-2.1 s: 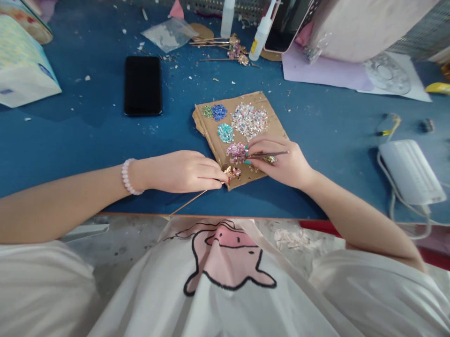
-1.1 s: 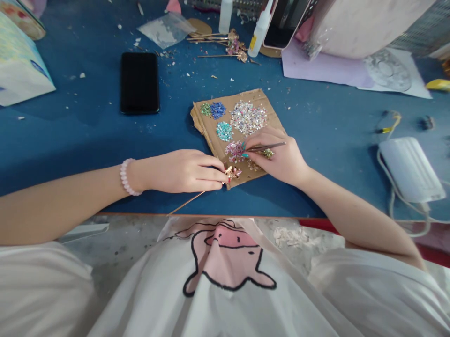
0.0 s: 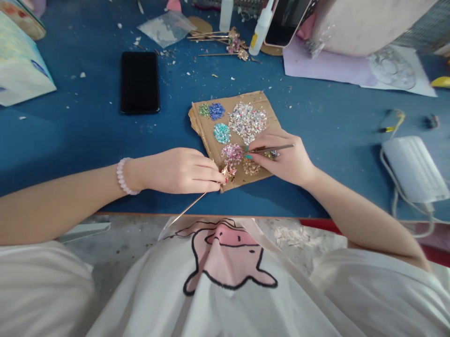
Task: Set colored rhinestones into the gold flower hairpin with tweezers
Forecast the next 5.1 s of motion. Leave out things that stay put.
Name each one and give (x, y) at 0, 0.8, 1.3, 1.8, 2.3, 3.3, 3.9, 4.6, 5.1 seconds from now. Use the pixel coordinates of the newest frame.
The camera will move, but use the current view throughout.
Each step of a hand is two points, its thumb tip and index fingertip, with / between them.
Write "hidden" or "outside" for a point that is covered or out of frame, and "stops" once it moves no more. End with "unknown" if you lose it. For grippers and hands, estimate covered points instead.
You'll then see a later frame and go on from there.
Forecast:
left hand: (209, 183)/(216, 192) (211, 191)/(215, 198) (212, 189)/(216, 197) (212, 190)/(216, 198) (214, 189)/(216, 194) (212, 189)/(215, 195) (209, 188)/(216, 201) stops

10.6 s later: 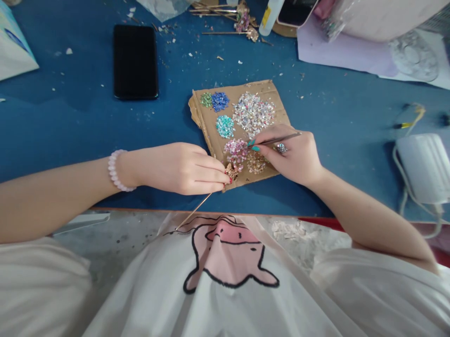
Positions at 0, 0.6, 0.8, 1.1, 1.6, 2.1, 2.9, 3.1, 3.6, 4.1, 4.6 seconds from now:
metal tweezers: (273, 140) (276, 135) stops

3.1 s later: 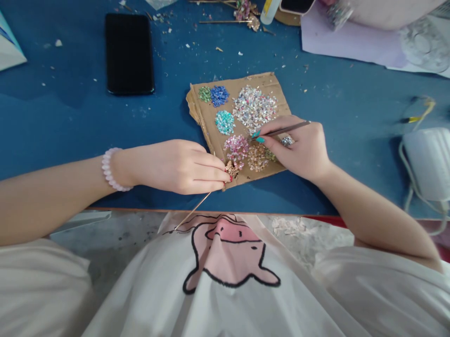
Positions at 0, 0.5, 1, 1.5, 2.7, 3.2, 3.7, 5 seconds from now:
gold flower hairpin: (210, 193) (210, 193) (210, 193) (210, 193) (204, 197) stops
metal tweezers: (279, 131) (277, 134) (276, 131) (279, 130) (284, 154) (281, 160) stops
left hand: (210, 180)/(217, 192) (214, 180)/(217, 186) (211, 180)/(218, 188) (211, 182)/(217, 191) (208, 183)/(210, 188) (204, 187)/(207, 195) (202, 186)/(208, 206) (204, 183)/(207, 196)
right hand: (258, 137)/(255, 139) (256, 139)/(252, 141) (256, 137)/(251, 137) (256, 136)/(252, 137) (259, 155)/(254, 166) (254, 161)/(255, 169) stops

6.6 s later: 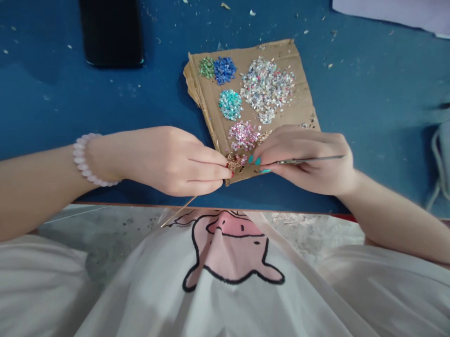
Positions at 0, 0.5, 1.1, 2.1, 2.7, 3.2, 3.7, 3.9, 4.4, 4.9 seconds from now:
right hand: (260, 165)/(255, 170) (257, 165)/(253, 170) (258, 165)/(252, 171) (257, 163)/(253, 168) (257, 163)/(253, 168) (258, 162)/(253, 168) (256, 162)/(251, 167) (255, 162)/(250, 166) (254, 162)/(251, 167) (256, 161)/(248, 163)

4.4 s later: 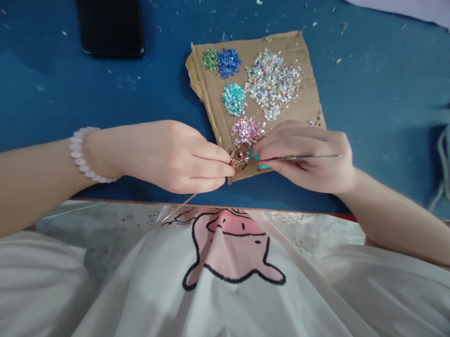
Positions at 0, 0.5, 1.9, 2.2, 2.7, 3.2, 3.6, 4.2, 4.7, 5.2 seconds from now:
gold flower hairpin: (199, 193) (199, 193) (199, 193) (207, 194) (199, 196) (201, 193) (205, 188) (206, 177) (207, 170) (212, 151)
metal tweezers: (293, 157) (296, 154) (316, 141) (347, 116) (329, 126) (311, 138) (283, 152) (257, 180) (260, 189) (261, 187)
left hand: (215, 175)/(215, 190) (216, 174)/(216, 191) (218, 179)/(213, 191) (210, 182)/(211, 192) (211, 184)/(210, 184) (211, 182)/(215, 183) (213, 179)/(217, 179) (214, 167)/(217, 172) (215, 152)/(222, 162) (216, 144)/(231, 146)
right hand: (258, 159)/(255, 164) (260, 158)/(252, 161) (269, 150)/(266, 150) (301, 131)/(290, 127) (315, 131)/(287, 151) (297, 140)/(279, 152) (283, 147)/(271, 156) (247, 174)/(265, 168) (241, 179)/(265, 172) (248, 168)/(265, 168)

